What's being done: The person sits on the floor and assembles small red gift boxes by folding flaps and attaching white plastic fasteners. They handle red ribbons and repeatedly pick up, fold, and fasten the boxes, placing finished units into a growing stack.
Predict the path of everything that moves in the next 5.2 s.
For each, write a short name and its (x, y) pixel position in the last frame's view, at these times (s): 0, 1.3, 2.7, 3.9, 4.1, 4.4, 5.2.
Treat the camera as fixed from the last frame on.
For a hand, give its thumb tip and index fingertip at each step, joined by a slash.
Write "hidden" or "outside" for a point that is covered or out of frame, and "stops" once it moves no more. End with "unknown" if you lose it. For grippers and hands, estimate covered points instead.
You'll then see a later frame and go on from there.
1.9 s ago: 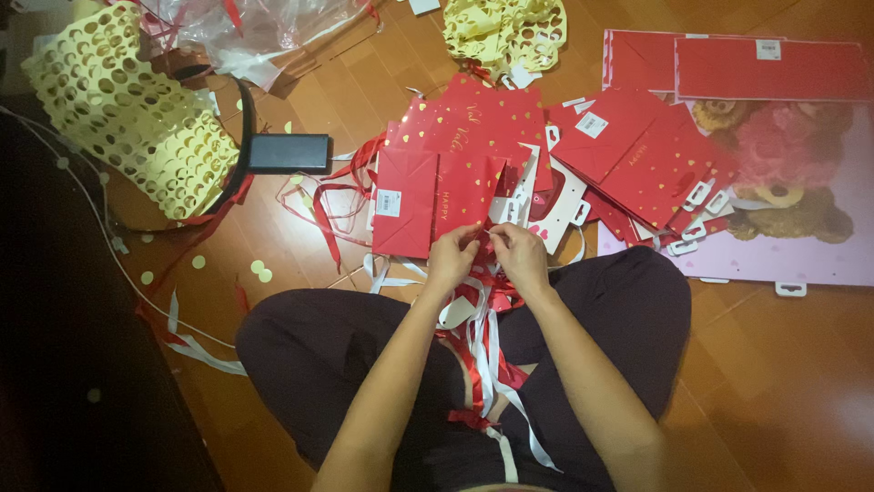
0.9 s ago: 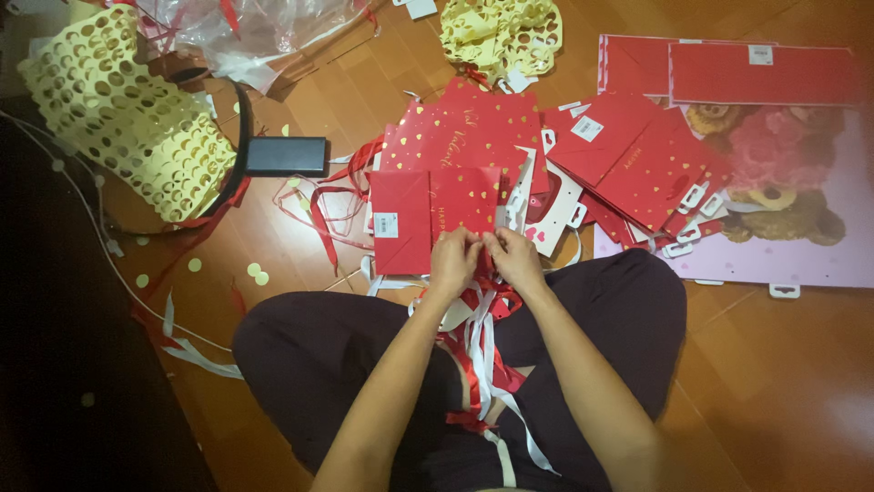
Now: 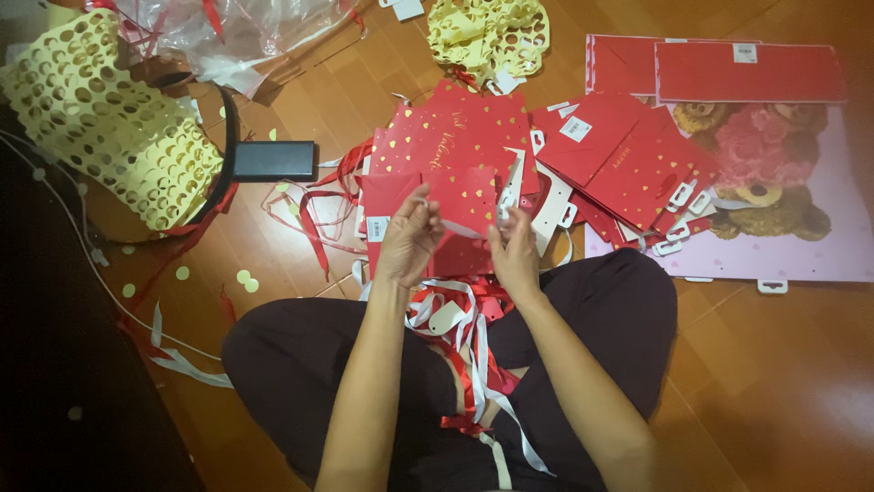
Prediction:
red gift bag with gold hearts: (432, 219) (425, 229) (419, 252) (418, 252) (422, 248) (420, 250) (432, 246)
white ribbon: (462, 230) (465, 267) (464, 281) (464, 280) (467, 277) (471, 274) (450, 254)
left hand: (420, 208)/(426, 191) (457, 221)/(463, 229) (471, 246)/(461, 252) (468, 241)/(460, 243) (470, 234)/(467, 236) (470, 238)/(462, 241) (433, 218)/(462, 232)
right hand: (493, 227)/(512, 209) (489, 234)/(496, 217) (484, 245)/(484, 241) (486, 244)/(483, 232) (488, 235)/(483, 227) (482, 240)/(485, 230) (498, 237)/(500, 232)

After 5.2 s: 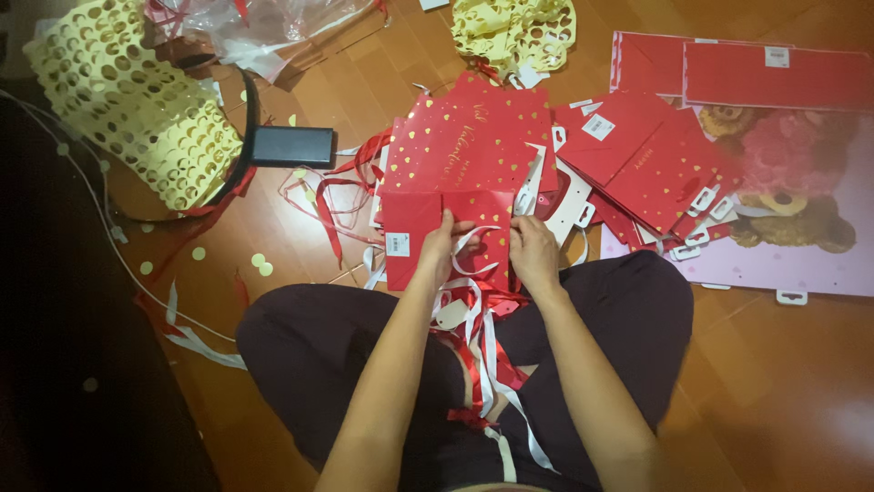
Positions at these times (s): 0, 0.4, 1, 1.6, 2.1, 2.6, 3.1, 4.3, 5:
red gift bag with gold hearts: (444, 238) (447, 237) (448, 237) (443, 235) (440, 229) (427, 219) (481, 183) (660, 160) (660, 160)
red gift bag with gold hearts: (459, 153) (459, 153) (459, 153) (459, 153) (459, 153) (459, 153) (459, 153) (449, 167) (448, 168)
white ribbon: (462, 246) (488, 243) (539, 208) (498, 230) hidden hidden hidden hidden hidden
left hand: (445, 209)/(473, 224) (456, 215)/(475, 228) (490, 235)/(481, 230) (496, 248)/(484, 246) (500, 248)/(486, 249) (476, 225)/(465, 230) (456, 213)/(448, 219) (487, 230)/(465, 201) (477, 220)/(475, 210)
right hand: (511, 231)/(513, 226) (550, 212)/(548, 211) (592, 196)/(587, 192) (501, 238)/(500, 227) (497, 254)/(484, 226) (513, 226)/(528, 195) (549, 223)/(565, 189) (518, 269)/(516, 258) (558, 207)/(556, 206)

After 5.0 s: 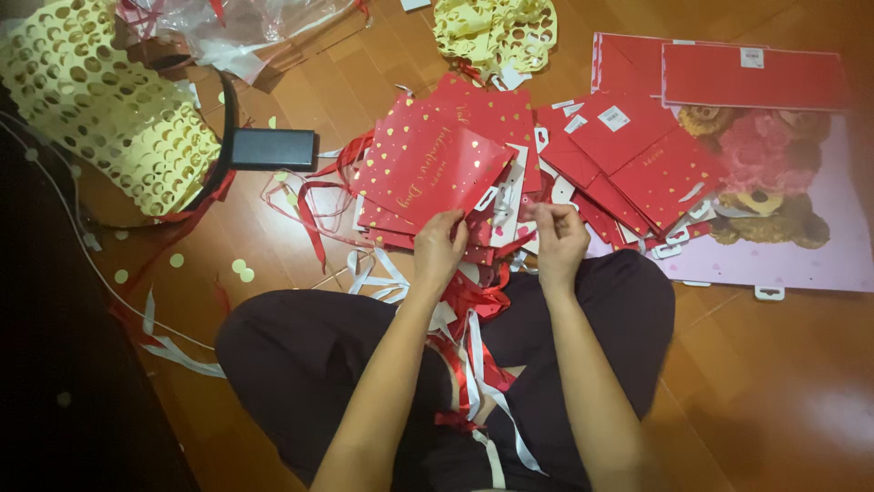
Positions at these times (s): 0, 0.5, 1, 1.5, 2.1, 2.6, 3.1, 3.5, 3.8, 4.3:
red gift bag with gold hearts: (432, 169) (437, 174) (436, 179) (437, 180) (437, 182) (439, 184) (439, 184) (437, 190) (439, 192) (443, 195)
red ribbon: (533, 209) (504, 210) (496, 226) (499, 227) (498, 230) hidden hidden hidden hidden hidden
left hand: (462, 221)/(460, 211) (467, 222)/(466, 215) (468, 225)/(468, 218) (471, 228)/(470, 222) (473, 230)/(472, 224) (484, 241)/(477, 221) (473, 231)/(473, 227) (465, 224)/(463, 225) (469, 225)/(469, 226) (452, 270)/(451, 263)
right hand: (542, 207)/(541, 206) (508, 217)/(503, 201) (495, 224)/(493, 224) (497, 223)/(500, 222) (499, 224)/(502, 224) (496, 225)/(499, 227) (502, 221)/(505, 219) (475, 234)/(472, 219) (485, 228)/(487, 222) (496, 220)/(501, 217)

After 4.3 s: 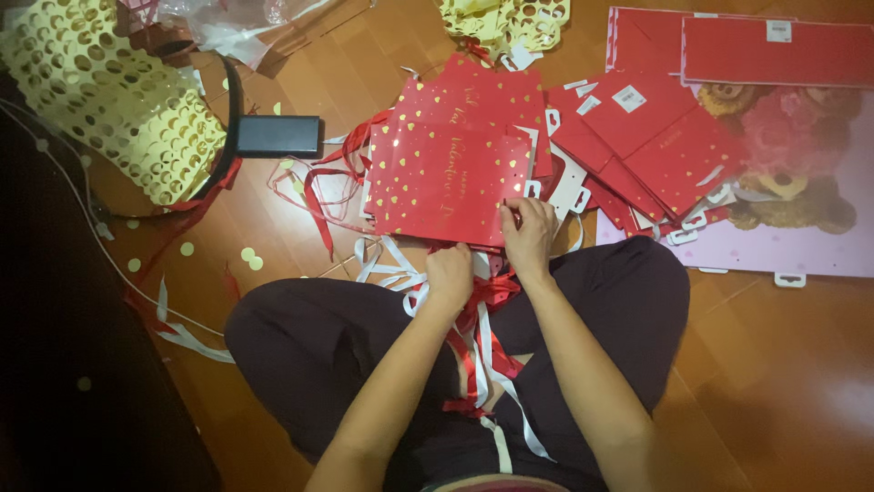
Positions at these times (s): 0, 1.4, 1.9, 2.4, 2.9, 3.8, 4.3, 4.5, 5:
red gift bag with gold hearts: (448, 184) (447, 188) (448, 192) (447, 193) (445, 193) (444, 192) (442, 196) stops
red ribbon: hidden hidden (486, 235) (484, 230) (483, 227) (472, 218) (469, 204) (465, 201) (482, 222)
left hand: (459, 260)/(458, 253) (474, 222)/(463, 217) (473, 241)/(483, 228) (477, 217)/(477, 227) (480, 223)/(475, 220) (423, 191)/(430, 189) (432, 169)/(439, 167) (424, 162)/(439, 161) (481, 198)/(487, 198)
right hand: (503, 210)/(508, 206) (485, 228)/(487, 226) (498, 232)/(494, 215) (496, 227)/(494, 219) (494, 224)/(491, 217) (489, 234)/(488, 220) (497, 219)/(491, 222) (509, 209)/(493, 230) (510, 221)/(532, 189)

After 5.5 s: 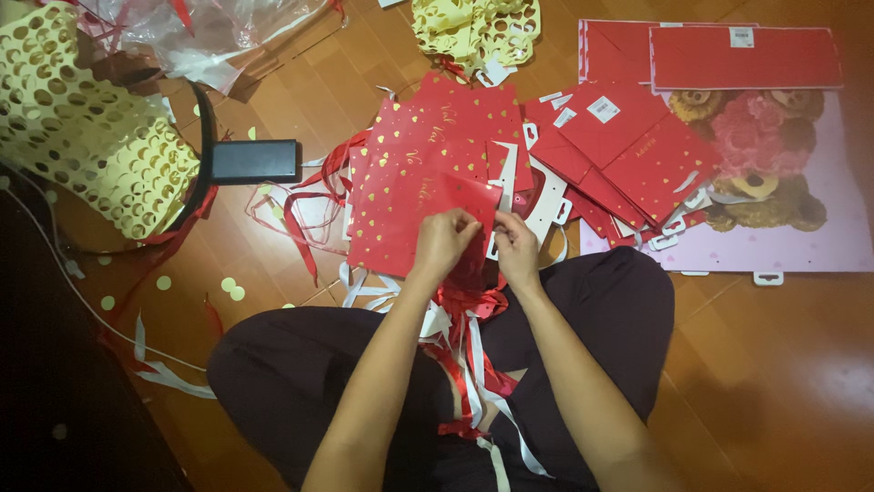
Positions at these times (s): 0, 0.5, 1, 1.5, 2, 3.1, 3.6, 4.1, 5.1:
red gift bag with gold hearts: (421, 219) (413, 225) (412, 225) (413, 227) (414, 231) (418, 230) (419, 218) (445, 219) (446, 277)
red ribbon: (461, 251) (456, 268) (457, 254) (462, 262) (466, 250) (509, 225) hidden hidden hidden
left hand: (478, 223)/(470, 222) (468, 223)/(464, 230) (439, 205)/(453, 222) (466, 238)/(457, 230) (467, 236)/(472, 237) (481, 263)/(471, 238) (466, 237)/(459, 229) (471, 260)/(468, 255) (432, 238)/(431, 230)
right hand: (498, 232)/(491, 213) (485, 237)/(478, 226) (488, 233)/(490, 230) (499, 224)/(499, 225) (498, 223)/(499, 223) (546, 206)/(540, 206) (485, 240)/(484, 221) (474, 244)/(466, 235) (444, 332)/(452, 292)

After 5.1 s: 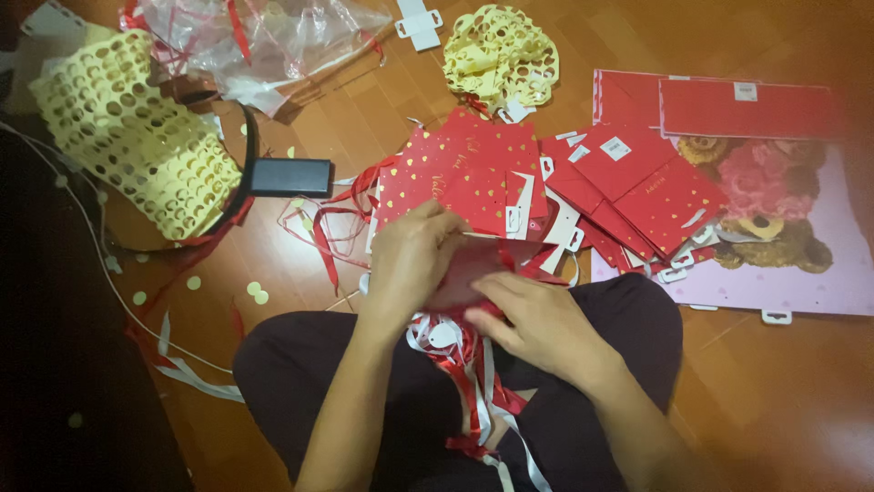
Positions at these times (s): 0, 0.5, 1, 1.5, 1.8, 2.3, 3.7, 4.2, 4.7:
red gift bag with gold hearts: (471, 271) (479, 235) (419, 254) (422, 253) (422, 248) (425, 248) (428, 249) stops
left hand: (461, 234)/(461, 228) (430, 208)/(423, 189) (494, 269)/(468, 239) (469, 250)/(467, 250) (470, 248)/(467, 247) (478, 254)/(466, 254) (480, 254)/(472, 252) (473, 260)/(469, 254) (473, 262)/(469, 260)
right hand: (467, 319)/(475, 287) (529, 244)/(533, 218) (508, 244)/(496, 244) (493, 279)/(499, 281) (501, 312)/(506, 306) (507, 315)/(509, 310) (518, 249)/(517, 233) (518, 251)/(519, 243) (521, 258)/(517, 242)

